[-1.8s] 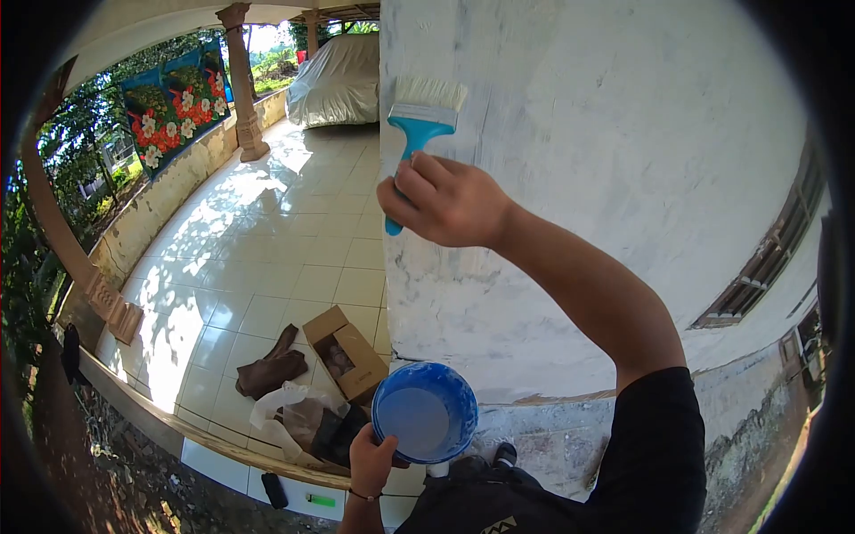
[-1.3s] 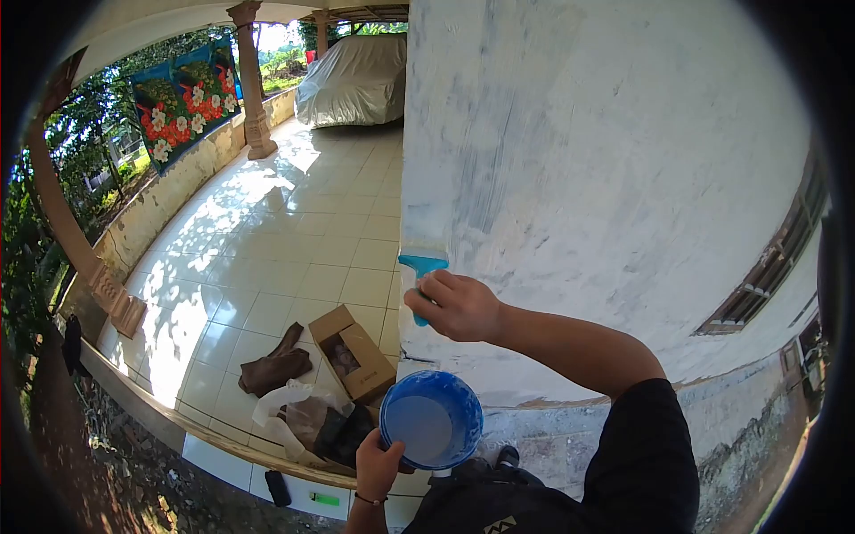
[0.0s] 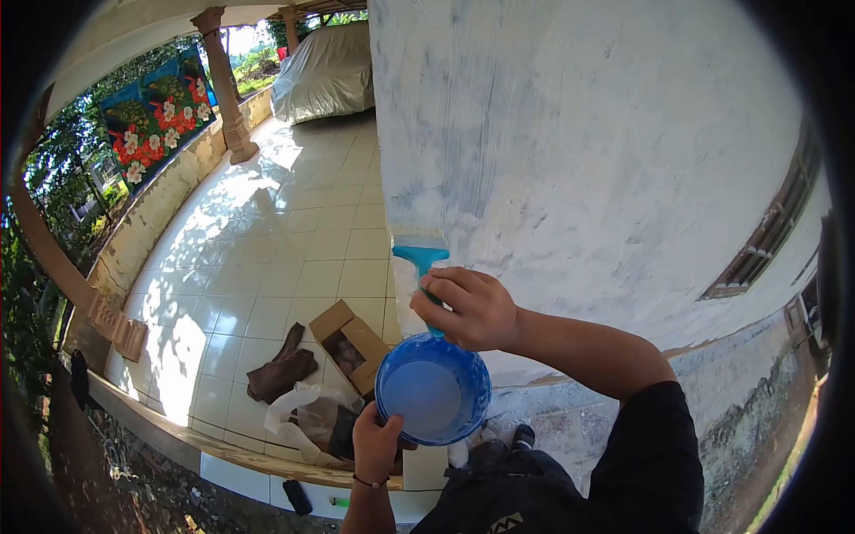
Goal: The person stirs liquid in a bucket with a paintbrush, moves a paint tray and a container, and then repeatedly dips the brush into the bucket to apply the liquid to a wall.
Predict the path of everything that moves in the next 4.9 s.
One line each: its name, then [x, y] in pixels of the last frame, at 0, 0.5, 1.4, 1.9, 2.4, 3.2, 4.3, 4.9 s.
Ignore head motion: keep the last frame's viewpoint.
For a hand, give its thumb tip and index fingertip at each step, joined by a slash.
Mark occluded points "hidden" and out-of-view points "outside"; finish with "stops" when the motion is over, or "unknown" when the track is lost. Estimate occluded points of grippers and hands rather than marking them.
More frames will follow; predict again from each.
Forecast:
teal-handled paintbrush: [422, 258] [446, 42] [416, 241] outside [419, 120] [472, 381] [531, 293] [502, 317]
blue plastic bucket: [432, 390] [433, 365] [431, 385] [440, 382] [444, 381] [456, 374] [456, 360] [438, 365]
left hand: [400, 414]/[402, 406] [399, 392]/[402, 383] [400, 409]/[402, 399] [408, 405]/[409, 399] [409, 406]/[413, 394] [418, 400]/[420, 387] [417, 384]/[420, 371] [403, 389]/[406, 378]
right hand: [429, 301]/[420, 294] [453, 20]/[463, 11] [426, 282]/[418, 273] outside [417, 183]/[408, 185] [497, 389]/[492, 377] [597, 280]/[586, 275] [545, 322]/[537, 327]

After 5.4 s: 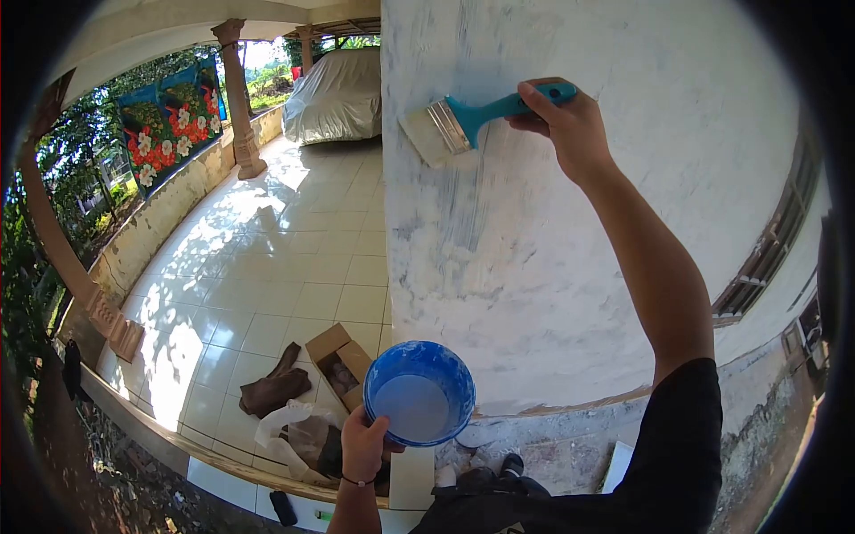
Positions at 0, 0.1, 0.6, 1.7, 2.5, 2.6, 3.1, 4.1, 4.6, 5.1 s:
teal-handled paintbrush: [470, 119] [471, 77] [452, 80] [408, 61] [391, 275] [407, 242] [423, 155] [457, 46] [456, 228] [471, 239]
blue plastic bucket: [419, 392] [424, 395] [432, 397] [445, 413] [430, 417] [432, 417] [433, 414] [433, 425] [439, 428] [442, 429]
left hand: [386, 416]/[390, 407] [389, 417]/[394, 408] [399, 419]/[404, 411] [410, 432]/[413, 424] [399, 439]/[400, 430] [399, 438]/[401, 429] [402, 434]/[405, 428] [403, 443]/[406, 438] [406, 446]/[409, 441] [409, 449]/[411, 441]
right hand: [524, 87]/[522, 89] [506, 32]/[510, 31] [446, 144]/[441, 133] [396, 38]/[411, 28] [401, 301]/[396, 291] [409, 246]/[412, 237] [421, 216]/[410, 214] [456, 8]/[468, 6] [450, 284]/[445, 281] [477, 244]/[477, 235]

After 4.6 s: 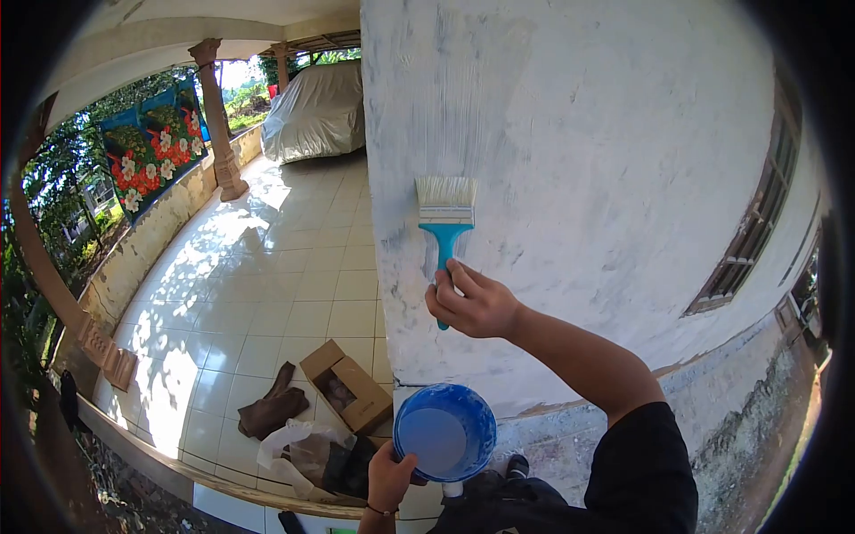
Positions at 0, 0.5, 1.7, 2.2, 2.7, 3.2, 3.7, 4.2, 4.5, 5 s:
teal-handled paintbrush: [446, 234] [462, 243] [522, 208] [562, 20] [506, 258] [552, 276] [572, 166] [522, 292] [530, 328] [538, 407]
blue plastic bucket: [444, 433] [447, 433] [473, 422] [478, 416] [481, 421] [484, 417] [488, 419] [488, 422] [488, 422] [494, 410]
left hand: [413, 453]/[415, 448] [416, 456]/[418, 448] [442, 444]/[440, 438] [446, 437]/[445, 431] [451, 441]/[449, 437] [452, 439]/[451, 431] [457, 440]/[456, 436] [458, 441]/[456, 437] [459, 442]/[457, 437] [459, 430]/[459, 423]
right hand: [444, 289]/[439, 287] [468, 248]/[467, 239] [523, 201]/[523, 193] [570, 45]/[572, 37] [510, 310]/[506, 306] [585, 268]/[585, 261] [588, 155]/[587, 147] [523, 337]/[520, 335] [533, 365]/[534, 357] [559, 415]/[560, 402]

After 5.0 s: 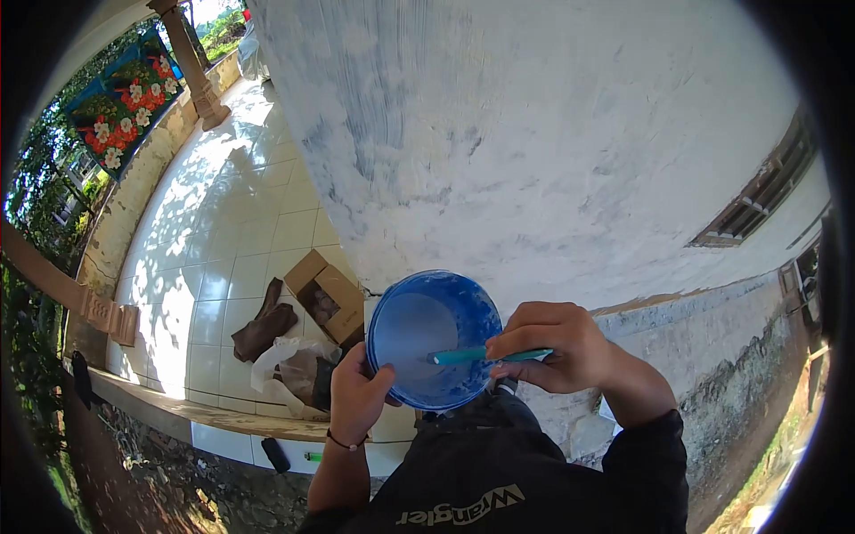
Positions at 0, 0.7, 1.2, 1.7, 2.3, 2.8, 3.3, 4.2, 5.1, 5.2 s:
teal-handled paintbrush: [468, 355] [434, 354] [474, 279] [463, 308] [433, 316] [417, 232] [337, 158] [347, 236] [322, 191] [314, 186]
blue plastic bucket: [434, 340] [434, 339] [419, 338] [399, 338] [367, 337] [335, 326] [327, 351] [338, 377] stops
left hand: [389, 363]/[392, 355] [384, 367]/[384, 351] [370, 358]/[373, 343] [359, 364]/[364, 351] [333, 365]/[338, 354] [303, 361]/[310, 350] [304, 382]/[309, 371] [312, 406]/[314, 395] stops
right hand: [499, 369]/[499, 353] [456, 376]/[450, 359] [558, 259]/[551, 247] [520, 294]/[512, 299] [478, 313]/[468, 321] [466, 239]/[455, 245] [361, 133]/[370, 126] [357, 280]/[354, 281] [327, 196]/[331, 184] [323, 194]/[324, 182]

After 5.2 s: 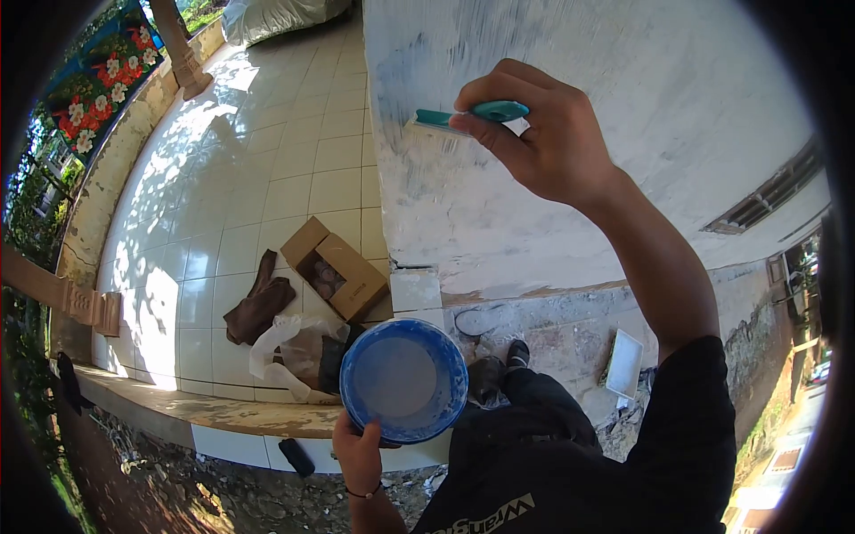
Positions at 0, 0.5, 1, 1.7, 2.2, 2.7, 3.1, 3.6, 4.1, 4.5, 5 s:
teal-handled paintbrush: [446, 120] [444, 196] [445, 241] [479, 164] [559, 110] [485, 220] [493, 249] [558, 237] [546, 338] [521, 344] [524, 342]
blue plastic bucket: [403, 380] [392, 393] [400, 393] [415, 373] [439, 353] [429, 364] [427, 371] [459, 349] [499, 351] [508, 352] [512, 349]
left hand: [375, 420]/[373, 404] [366, 434]/[362, 419] [372, 432]/[368, 417] [386, 410]/[386, 395] [408, 386]/[409, 373] [399, 398]/[398, 384] [399, 405]/[398, 390] [431, 380]/[431, 368] [469, 378]/[467, 371] [478, 382]/[475, 374] [477, 381]/[475, 369]
right hand: [460, 134]/[466, 116] [450, 254]/[440, 258] [449, 293]/[448, 292] [491, 193]/[492, 182] [556, 183]/[567, 177] [488, 275]/[487, 270] [498, 300]/[494, 295] [555, 280]/[558, 269] [558, 345]/[561, 335] [524, 354]/[526, 342] [531, 353]/[534, 340]

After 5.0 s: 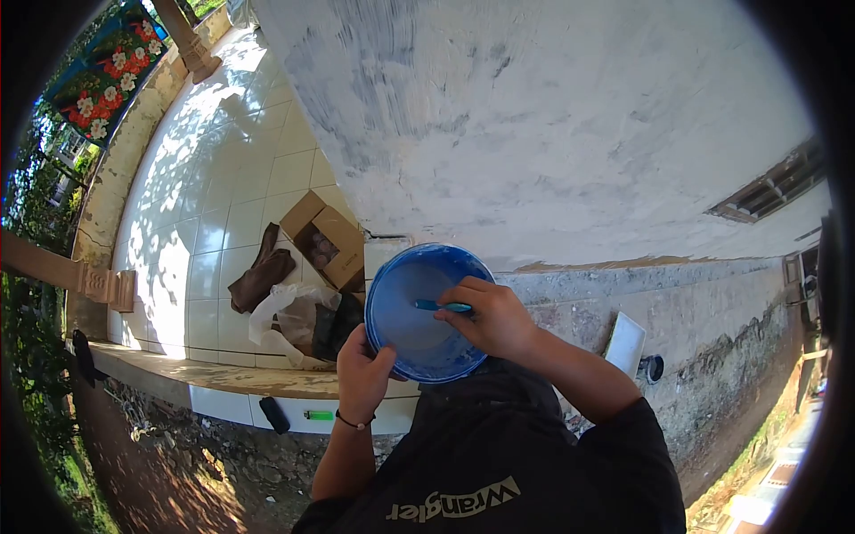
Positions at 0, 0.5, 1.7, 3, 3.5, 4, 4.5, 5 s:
teal-handled paintbrush: [434, 306] [462, 287] [479, 307] [475, 286] [433, 312] [411, 283] [406, 284] [383, 170]
blue plastic bucket: [430, 314] [420, 306] [455, 315] [436, 298] [394, 292] [373, 283] [368, 284] [339, 293]
left hand: [389, 342]/[391, 330] [383, 335]/[386, 325] [426, 343]/[426, 332] [405, 327]/[405, 319] [368, 319]/[369, 314] [345, 310]/[349, 304] [341, 313]/[345, 307] [316, 328]/[318, 317]
right hand: [441, 318]/[446, 305] [501, 280]/[501, 276] [488, 314]/[492, 308] [516, 273]/[512, 274] [463, 346]/[453, 344] [448, 300]/[452, 291] [441, 299]/[447, 293] [414, 197]/[420, 193]

